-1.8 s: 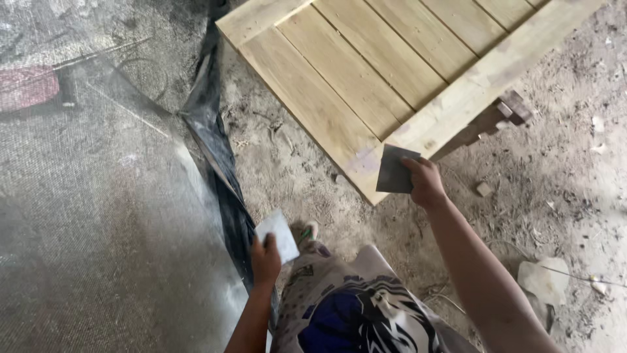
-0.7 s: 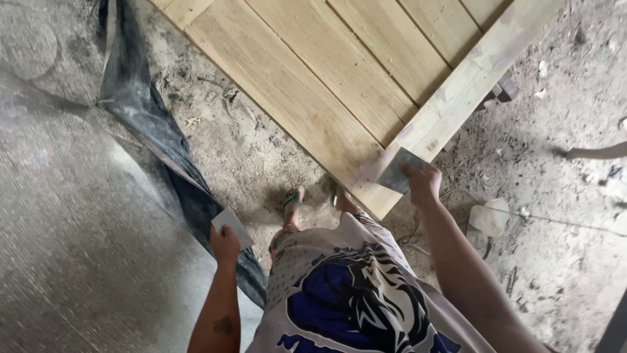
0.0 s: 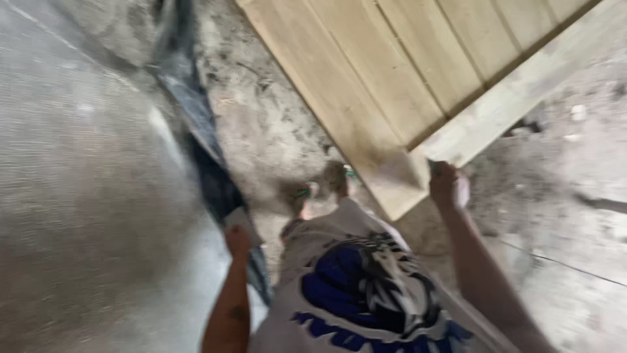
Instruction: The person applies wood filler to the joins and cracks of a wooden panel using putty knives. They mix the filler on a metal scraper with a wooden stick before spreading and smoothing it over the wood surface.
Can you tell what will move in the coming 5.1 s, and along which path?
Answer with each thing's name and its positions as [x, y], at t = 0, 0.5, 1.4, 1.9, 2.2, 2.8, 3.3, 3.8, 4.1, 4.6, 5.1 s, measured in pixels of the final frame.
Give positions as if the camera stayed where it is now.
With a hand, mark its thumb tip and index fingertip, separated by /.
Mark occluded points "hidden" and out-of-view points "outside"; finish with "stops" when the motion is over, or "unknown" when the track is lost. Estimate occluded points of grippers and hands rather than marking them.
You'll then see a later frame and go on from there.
large square metal scraper: [243, 227] [376, 249] [474, 277] [447, 301] [442, 274] [288, 287] [309, 240] [619, 320] outside outside outside
small metal putty scraper: [419, 171] hidden hidden [493, 306] [457, 298] [448, 273] [458, 278] outside outside outside outside
left hand: [238, 219]/[242, 225] [369, 238]/[365, 250] [423, 276]/[421, 272] [432, 314]/[433, 292] [426, 280]/[428, 266] [283, 290]/[275, 284] [303, 236]/[298, 231] [609, 322]/[599, 303] outside outside outside
right hand: [437, 184]/[439, 178] [360, 231]/[357, 223] [410, 267]/[409, 258] [520, 321]/[521, 318] [461, 295]/[462, 296] [442, 283]/[437, 277] [463, 289]/[456, 280] outside outside outside outside

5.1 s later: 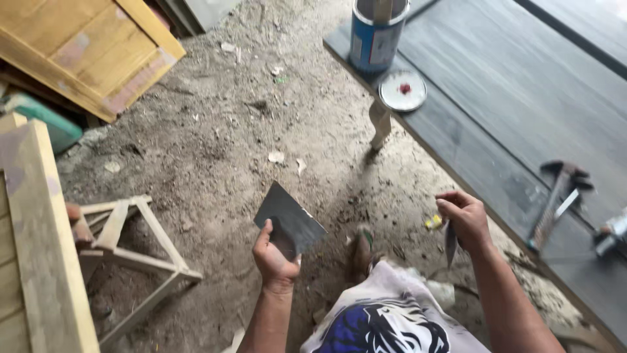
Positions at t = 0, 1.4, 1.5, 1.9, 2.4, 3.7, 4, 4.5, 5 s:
large square metal scraper: [289, 222] outside outside outside [351, 2] outside [313, 8] [320, 14] [320, 16]
small metal putty scraper: [451, 240] [384, 3] [383, 16] [413, 25] [473, 21] [437, 28] [420, 121] [437, 107] [434, 105]
flat wooden mixing stick: [383, 10] outside outside outside outside outside outside stops
left hand: [267, 221]/[280, 212] outside outside outside outside outside outside [305, 6]/[315, 5] [304, 9]/[314, 9]
right hand: [442, 200]/[439, 198] outside [382, 0]/[383, 6] outside/[420, 14] outside outside/[445, 5] [448, 95]/[427, 106] [409, 92]/[408, 87] [400, 92]/[399, 87]

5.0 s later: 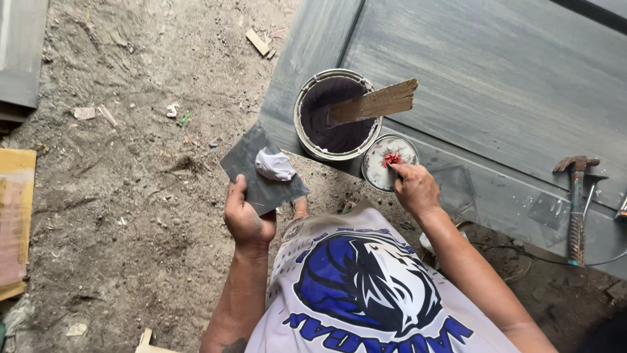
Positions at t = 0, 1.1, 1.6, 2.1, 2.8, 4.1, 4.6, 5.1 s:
large square metal scraper: [264, 170] [450, 214] [475, 346] outside outside outside outside outside
small metal putty scraper: [453, 191] [478, 261] outside outside outside outside outside outside
left hand: [238, 179]/[247, 161] [419, 209]/[449, 201] [444, 326]/[476, 334] outside outside outside outside outside
right hand: [397, 177]/[390, 167] [449, 280]/[465, 255] outside outside outside outside outside outside

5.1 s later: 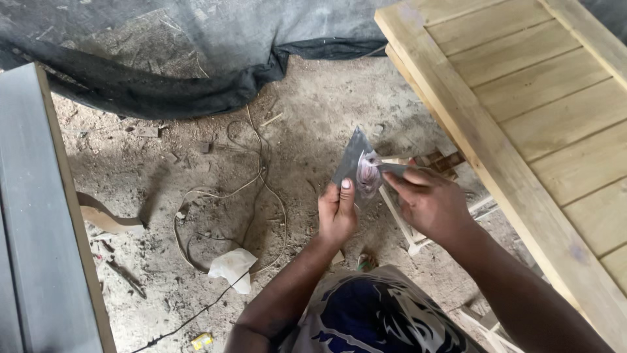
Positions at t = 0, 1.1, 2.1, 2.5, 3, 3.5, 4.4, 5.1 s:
large square metal scraper: [357, 164] [361, 167] [381, 178] [375, 138] [403, 157] [415, 204] [408, 129] [424, 109]
small metal putty scraper: [394, 169] [407, 159] [427, 207] [401, 185] [421, 180] [445, 173] [446, 192] [430, 200]
left hand: [349, 185]/[358, 196] [339, 171]/[346, 164] [355, 173]/[364, 162] [349, 150]/[358, 136] [390, 190]/[399, 164] [397, 190]/[398, 171] [385, 124]/[393, 112] [398, 108]/[398, 97]
right hand: [401, 203]/[384, 189] [415, 172]/[405, 162] [416, 179]/[421, 164] [405, 209]/[403, 198] [414, 176]/[424, 180] [453, 129]/[452, 92] [450, 164]/[444, 156] [426, 190]/[426, 182]

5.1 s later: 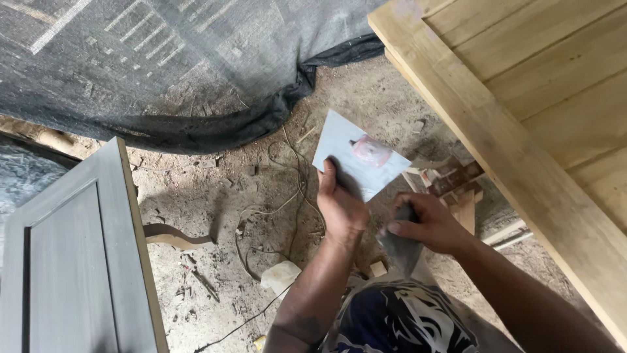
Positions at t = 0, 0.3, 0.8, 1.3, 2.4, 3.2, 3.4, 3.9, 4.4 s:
large square metal scraper: [359, 156] [337, 148] [312, 127] [273, 75] outside outside outside outside outside
small metal putty scraper: [401, 242] [406, 153] [354, 98] [334, 77] outside outside outside outside [404, 5]
left hand: [325, 162]/[331, 147] [315, 155]/[313, 143] [297, 116]/[305, 107] [257, 79]/[263, 70] outside outside outside outside outside
right hand: [394, 232]/[399, 221] [418, 167]/[417, 151] [359, 74]/[354, 63] [331, 85]/[331, 72] outside outside outside outside [405, 3]/[405, 8]

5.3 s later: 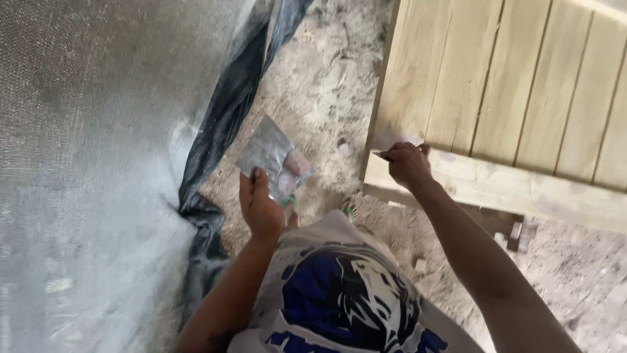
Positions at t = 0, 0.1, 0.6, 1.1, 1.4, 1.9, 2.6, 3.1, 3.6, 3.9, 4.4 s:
large square metal scraper: [274, 160] [275, 163] [286, 195] [351, 206] [360, 203] [319, 161] [341, 89] [360, 79] [221, 31] [177, 61] [216, 42]
small metal putty scraper: [385, 155] [391, 142] [406, 135] [423, 136] [405, 173] [402, 168] [394, 157] [420, 131] [339, 114] [307, 92] [297, 104]
left hand: [260, 171]/[256, 154] [261, 177]/[263, 163] [276, 214]/[273, 197] [334, 221]/[328, 205] [344, 215]/[340, 200] [296, 164]/[301, 160] [313, 78]/[325, 82] [344, 56]/[349, 65] [175, 23]/[191, 12] [128, 36]/[143, 24] [174, 33]/[190, 26]
right hand: [393, 157]/[381, 155] [401, 141]/[386, 144] [416, 153]/[401, 150] [433, 137]/[415, 137] [415, 181]/[406, 172] [410, 182]/[403, 176] [397, 161]/[390, 148] [423, 144]/[404, 134] [345, 128]/[340, 114] [339, 92]/[313, 86] [316, 107]/[295, 98]

